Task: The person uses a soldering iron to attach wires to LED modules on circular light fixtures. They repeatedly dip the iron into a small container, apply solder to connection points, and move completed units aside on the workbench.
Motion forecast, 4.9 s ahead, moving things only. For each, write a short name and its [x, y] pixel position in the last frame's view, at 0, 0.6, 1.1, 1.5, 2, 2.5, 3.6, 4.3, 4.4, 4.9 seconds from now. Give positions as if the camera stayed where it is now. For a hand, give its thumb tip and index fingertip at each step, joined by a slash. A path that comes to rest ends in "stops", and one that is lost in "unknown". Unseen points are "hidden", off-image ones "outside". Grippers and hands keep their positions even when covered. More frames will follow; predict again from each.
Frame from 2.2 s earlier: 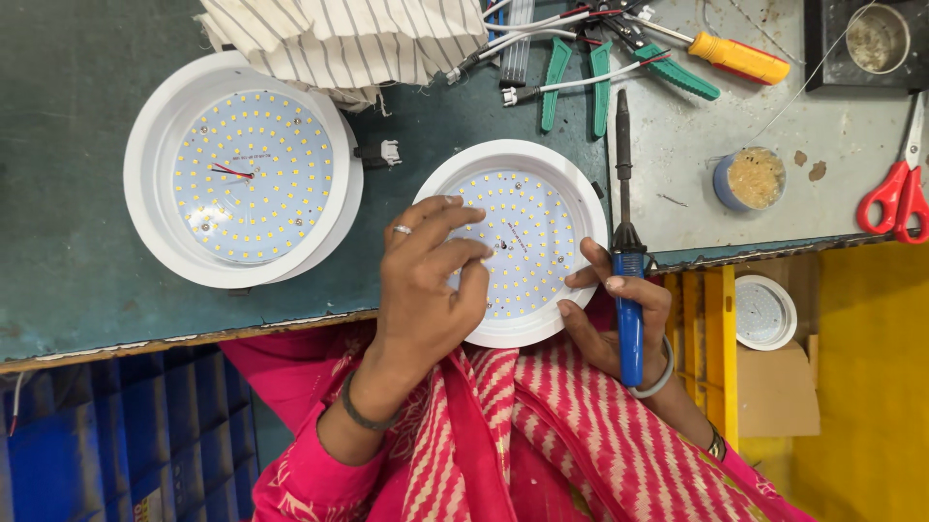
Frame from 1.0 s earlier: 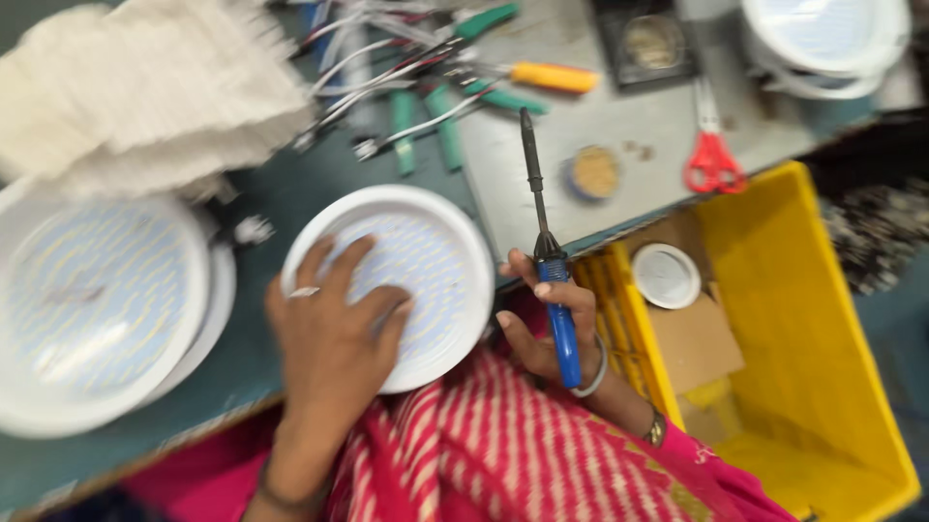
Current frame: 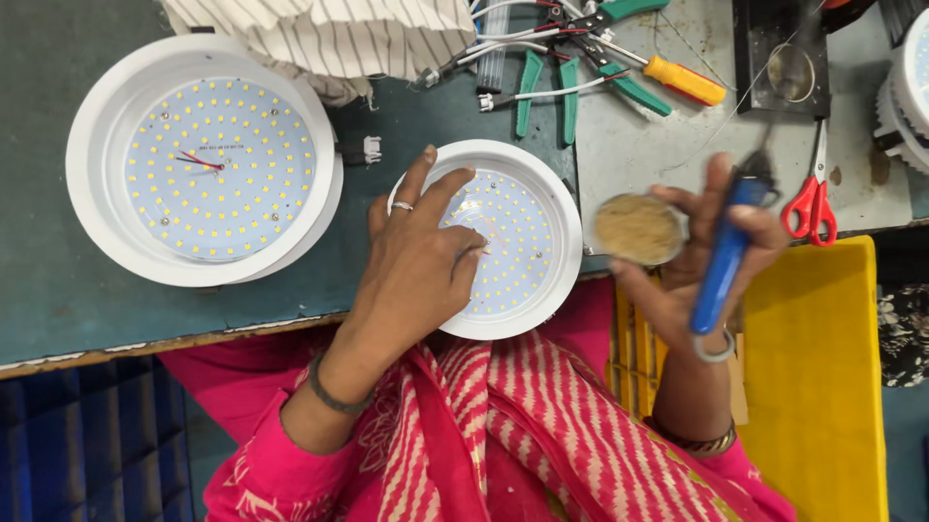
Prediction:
blue-handled soldering iron: [752, 181] [583, 179] [591, 186] [585, 191] [613, 185] [836, 195] [769, 280] [750, 267] [749, 264] [757, 249]
small blue flux container: [639, 231] [528, 235] [528, 237] [525, 242] [543, 233] [726, 193] [707, 190] stops
right hand: [612, 265]/[722, 222] [516, 270]/[556, 232] [519, 272]/[564, 242] [519, 278]/[560, 249] [537, 260]/[593, 231] [693, 216]/[798, 201] [811, 284]/[802, 283] [780, 266]/[777, 261] [789, 266]/[784, 263] [810, 232]/[780, 243]

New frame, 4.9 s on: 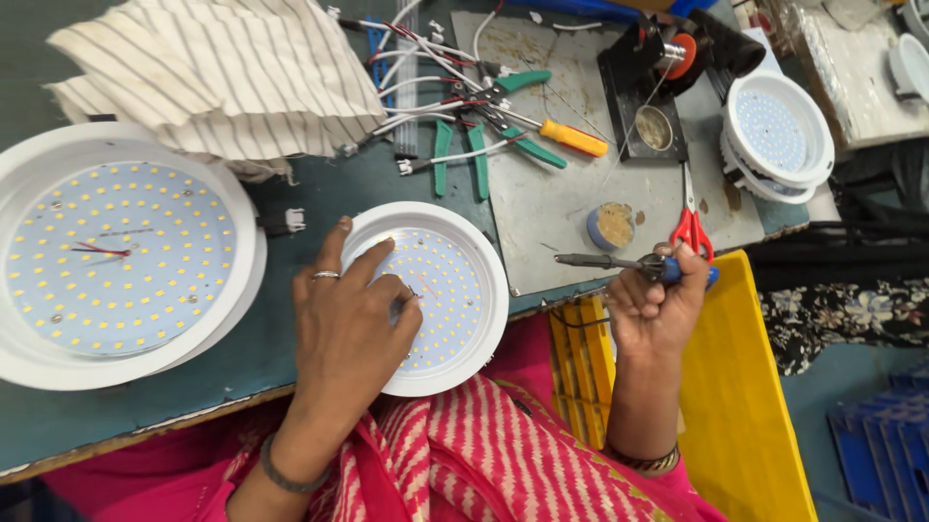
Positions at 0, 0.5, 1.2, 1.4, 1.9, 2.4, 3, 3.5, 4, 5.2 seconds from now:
blue-handled soldering iron: [653, 265] [592, 278] [553, 290] [553, 290] [555, 284] [565, 280] [555, 283] [557, 285] [553, 283] [672, 275]
left hand: [410, 304]/[401, 296] [405, 295]/[397, 294] [401, 290]/[393, 289] [402, 291]/[394, 288] [401, 292]/[395, 290] [404, 291]/[396, 288] [402, 291]/[396, 288] [403, 291]/[397, 288] [403, 291]/[397, 287] [372, 386]/[348, 325]
right hand: [689, 247]/[669, 258] [629, 264]/[621, 270] [572, 281]/[574, 275] [577, 280]/[577, 278] [577, 270]/[578, 269] [589, 267]/[589, 267] [580, 269]/[580, 268] [579, 274]/[578, 272] [576, 270]/[574, 270] [703, 265]/[694, 271]

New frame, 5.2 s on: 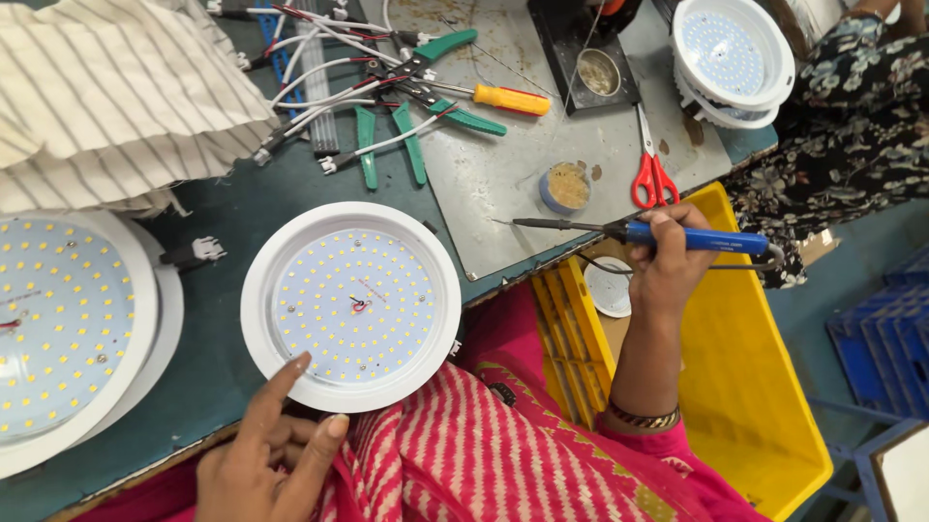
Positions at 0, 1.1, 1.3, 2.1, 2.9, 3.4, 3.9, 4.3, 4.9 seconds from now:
blue-handled soldering iron: [633, 232] [638, 239] [616, 242] [534, 197] [505, 235] [619, 196] [631, 161] [631, 164] [450, 184]
small blue flux container: [565, 187] [565, 187] [565, 187] [565, 187] [565, 187] [565, 187] [565, 187] [559, 206] [419, 249]
round white LED light fixture: [351, 306] [336, 263] [347, 261] [357, 258] [385, 280] [379, 292] [377, 296] [380, 289] [384, 278]
left hand: [336, 416]/[300, 357] [303, 182]/[350, 153] [344, 176]/[393, 158] [331, 293]/[342, 252] [379, 293]/[377, 289] [400, 302]/[391, 294] [389, 306]/[380, 302] [377, 294]/[369, 288] [367, 296]/[372, 287]
right hand: [662, 216]/[655, 223] [667, 220]/[653, 234] [642, 224]/[629, 238] [574, 182]/[546, 184] [551, 227]/[519, 223] [642, 244]/[637, 199] [557, 222]/[619, 168] [544, 239]/[618, 181] [411, 286]/[432, 222]

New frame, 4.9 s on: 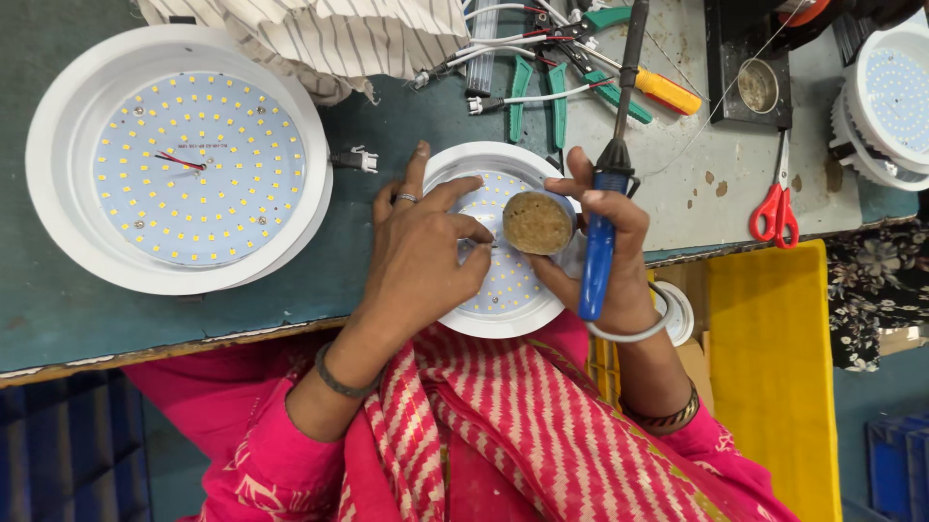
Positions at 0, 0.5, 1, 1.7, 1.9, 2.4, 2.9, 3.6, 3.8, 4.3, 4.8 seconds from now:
blue-handled soldering iron: [613, 168] [600, 175] [590, 183] [614, 176] [713, 181] [819, 192] [590, 182] [587, 183] [585, 185] [675, 170] [809, 187]
small blue flux container: [539, 223] [534, 225] [531, 230] [551, 217] [619, 200] [699, 210] [535, 229] [532, 233] [532, 235] [590, 209] [713, 190]
right hand: [523, 257]/[587, 201] [517, 257]/[572, 214] [518, 265]/[563, 221] [536, 251]/[589, 209] [595, 232]/[689, 196] [656, 240]/[779, 217] [526, 262]/[565, 220] [523, 264]/[558, 222] [523, 267]/[557, 224] [573, 243]/[652, 196] [688, 211]/[783, 189]

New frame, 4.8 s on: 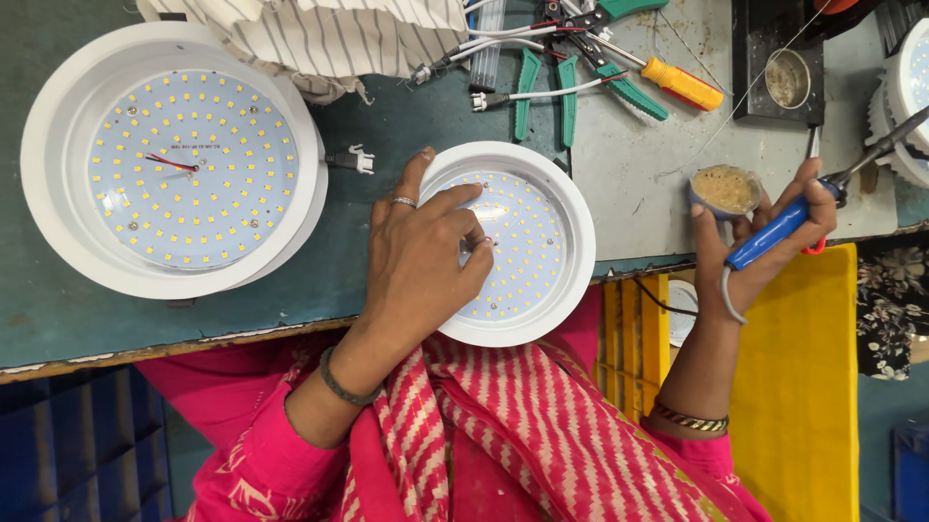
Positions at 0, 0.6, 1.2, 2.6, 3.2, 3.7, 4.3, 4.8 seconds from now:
blue-handled soldering iron: [827, 191] [686, 295] [641, 283] [640, 275] [659, 272] [634, 262] [775, 232] [743, 209]
round white LED light fixture: [496, 244] [489, 247] [481, 247] [483, 247] [482, 248] [483, 249] [468, 258] outside
left hand: [478, 244]/[472, 245] [475, 247]/[469, 246] [470, 248]/[465, 252] [471, 248]/[466, 252] [471, 249]/[466, 252] [471, 249]/[467, 251] [409, 219]/[402, 168] outside
right hand: [698, 213]/[799, 192] [741, 309]/[732, 286] [672, 289]/[655, 271] [674, 279]/[653, 266] [694, 275]/[677, 265] [668, 262]/[650, 249] [831, 271]/[797, 259] [789, 258]/[747, 258]

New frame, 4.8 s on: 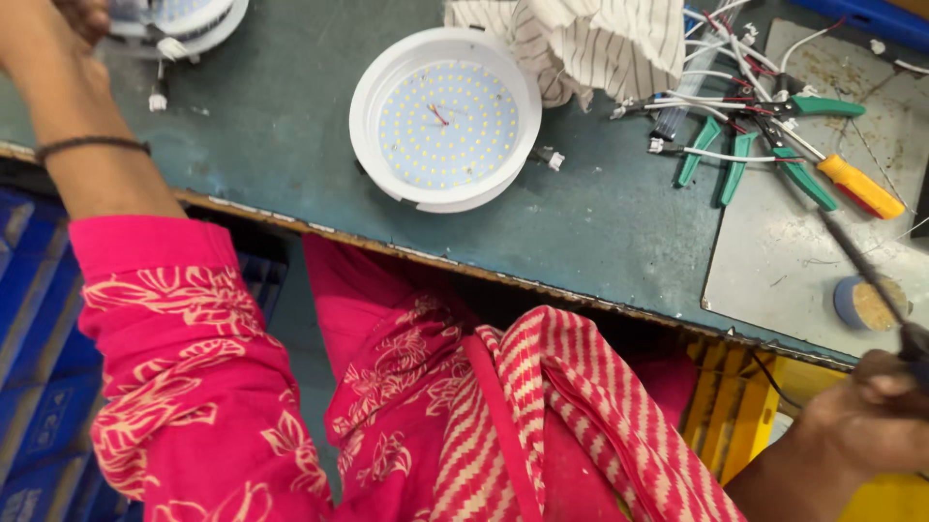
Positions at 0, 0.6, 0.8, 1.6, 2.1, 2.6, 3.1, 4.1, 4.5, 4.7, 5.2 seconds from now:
blue-handled soldering iron: [907, 334] [821, 342] [837, 347] [903, 348] [853, 330] [848, 313] [798, 212] [751, 243] [750, 240] [751, 239] [789, 258]
round white LED light fixture: [152, 12] outside outside outside hidden hidden hidden hidden hidden hidden hidden
round white LED light fixture: [444, 116] [444, 116] [444, 116] [591, 207] [715, 221] [715, 221] [706, 212] [665, 210] [663, 209] [666, 214] [685, 230]
white striped cloth: [588, 46] [588, 46] [588, 46] [692, 47] [662, 69] stops
left hand: outside [391, 90]/[373, 55] [394, 29]/[374, 10] [599, 119]/[593, 99] [810, 485]/outside [776, 501]/[851, 496] [646, 223]/[676, 193] [617, 247]/[633, 216] [628, 251]/[635, 219] [630, 246]/[624, 233] [628, 251]/[646, 241]
right hand: outside/[903, 387] [860, 378]/[839, 358] [871, 386]/[848, 361] [890, 420]/[904, 370] [829, 386]/[847, 350] [827, 372]/[843, 336] [700, 272]/[790, 223] [678, 290]/[739, 253] [676, 289]/[739, 252] [678, 289]/[740, 252] [699, 293]/[782, 266]

